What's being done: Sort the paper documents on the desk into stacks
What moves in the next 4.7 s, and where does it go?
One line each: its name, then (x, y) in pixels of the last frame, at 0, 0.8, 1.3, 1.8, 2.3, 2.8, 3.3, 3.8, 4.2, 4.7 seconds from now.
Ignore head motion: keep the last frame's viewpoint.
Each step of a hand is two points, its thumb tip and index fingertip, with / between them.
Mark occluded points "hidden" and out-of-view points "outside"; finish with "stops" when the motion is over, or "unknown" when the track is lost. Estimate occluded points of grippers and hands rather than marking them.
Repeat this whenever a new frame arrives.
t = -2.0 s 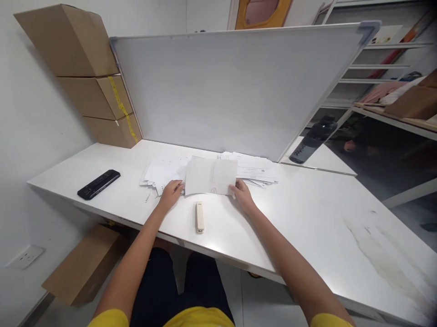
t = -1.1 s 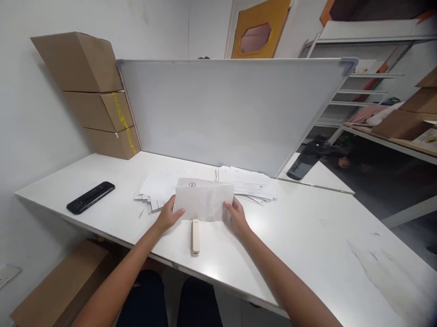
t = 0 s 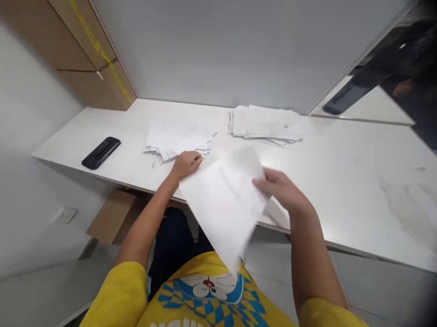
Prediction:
white paper sheets with round logo: (225, 204) (253, 210) (257, 179) (261, 151) (265, 127) stops
white paper sheets with faint print: hidden hidden hidden hidden (180, 143) (180, 143) (191, 137) (219, 117) (187, 157) (248, 115)
right hand: (255, 181)/(251, 180) (280, 215)/(279, 214) unknown

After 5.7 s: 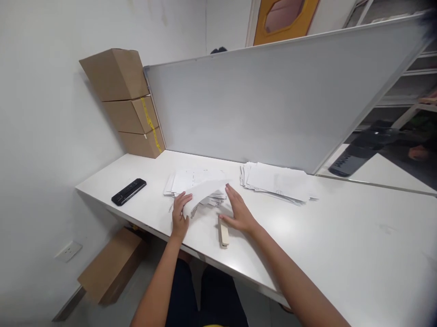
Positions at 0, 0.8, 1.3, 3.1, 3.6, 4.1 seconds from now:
white paper sheets with faint print: (205, 192) (211, 201) (220, 195) hidden hidden (278, 174)
left hand: (189, 206)/(191, 200) (189, 200)/(190, 199) (193, 198)/(198, 205) (233, 224)/(235, 215) (234, 211)/(239, 202) (258, 189)/(250, 169)
right hand: (221, 212)/(228, 186) (231, 197)/(232, 191) (245, 191)/(245, 187) unknown

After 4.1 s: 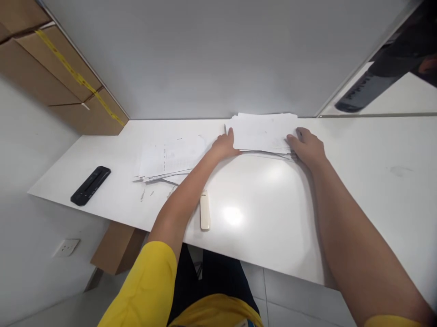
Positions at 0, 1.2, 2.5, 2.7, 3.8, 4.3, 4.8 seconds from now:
white paper sheets with faint print: (265, 133) (256, 147) stops
white paper sheets with dashed marks: (174, 156) (174, 156) (174, 156) (187, 171) (218, 191) (205, 173) (350, 225)
left hand: (242, 155)/(231, 131) (177, 180)/(179, 174) (150, 186)/(154, 173) (161, 191)/(171, 180) (183, 199)/(182, 186) (179, 194)/(184, 186) (197, 201)/(198, 190)

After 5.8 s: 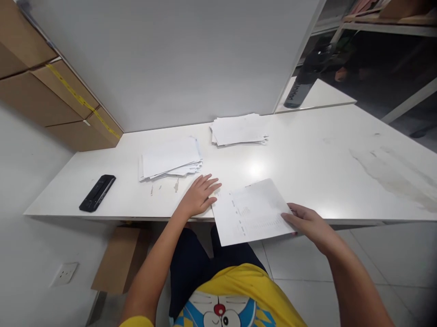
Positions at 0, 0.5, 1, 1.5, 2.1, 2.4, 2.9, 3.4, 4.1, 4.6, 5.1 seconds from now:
white paper sheets with dashed marks: (253, 212) (252, 207) (243, 145) (238, 132) stops
blank white paper sheets: (171, 156) (171, 156) (171, 156) (171, 156) (171, 156) (171, 156) (171, 156) (163, 158) (162, 159) (162, 160) (167, 164)
left hand: (217, 198)/(222, 184) (217, 195)/(222, 182) (211, 192)/(208, 175) (207, 191)/(206, 176) (205, 189)/(204, 179) (186, 178)/(188, 168) (174, 171)/(173, 166) (171, 172)/(174, 171) (168, 170)/(172, 165) (174, 171)/(173, 165) (180, 175)/(186, 173)
right hand: (280, 213)/(276, 211) (282, 207)/(277, 205) (261, 148)/(259, 150) (241, 146)/(240, 147) (197, 163)/(194, 154) (196, 168)/(193, 160) (196, 167)/(193, 162) (195, 166)/(192, 161) (196, 168)/(189, 166) (191, 164)/(185, 164) (193, 152)/(190, 160)

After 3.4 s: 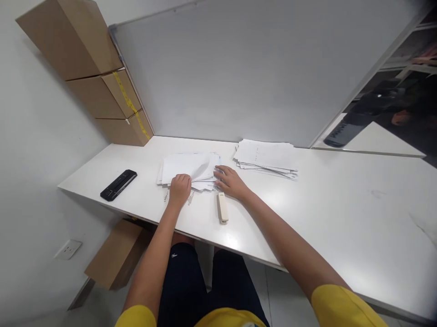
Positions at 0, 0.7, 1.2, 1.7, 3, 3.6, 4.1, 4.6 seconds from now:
blank white paper sheets: (188, 167) (188, 167) (188, 167) (196, 171) (222, 168) (215, 166) (264, 254) (263, 246)
left hand: (190, 180)/(192, 180) (188, 178)/(192, 174) (192, 180)/(193, 174) (198, 186)/(204, 186) (192, 180)/(192, 173) (189, 177)/(190, 185) (196, 180)/(197, 186) (195, 179)/(195, 184)
right hand: (215, 181)/(212, 174) (215, 184)/(209, 179) (212, 178)/(205, 175) (217, 167)/(211, 174) (237, 171)/(238, 165) (239, 167)/(238, 164) (294, 254)/(293, 249) (279, 237)/(274, 217)

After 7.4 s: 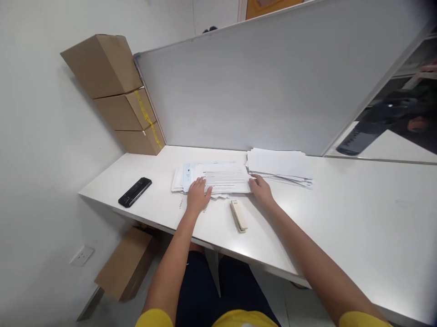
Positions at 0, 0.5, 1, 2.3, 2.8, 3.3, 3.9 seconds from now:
paper sheets with printed text lines: (222, 179) (232, 177) hidden (237, 181) (237, 176) (242, 178) (239, 181)
left hand: (211, 188)/(208, 180) (215, 192)/(212, 180) (211, 189)/(209, 181) (208, 191)/(214, 184) (207, 188)/(209, 193) (211, 192)/(217, 189) (208, 188)/(207, 180)

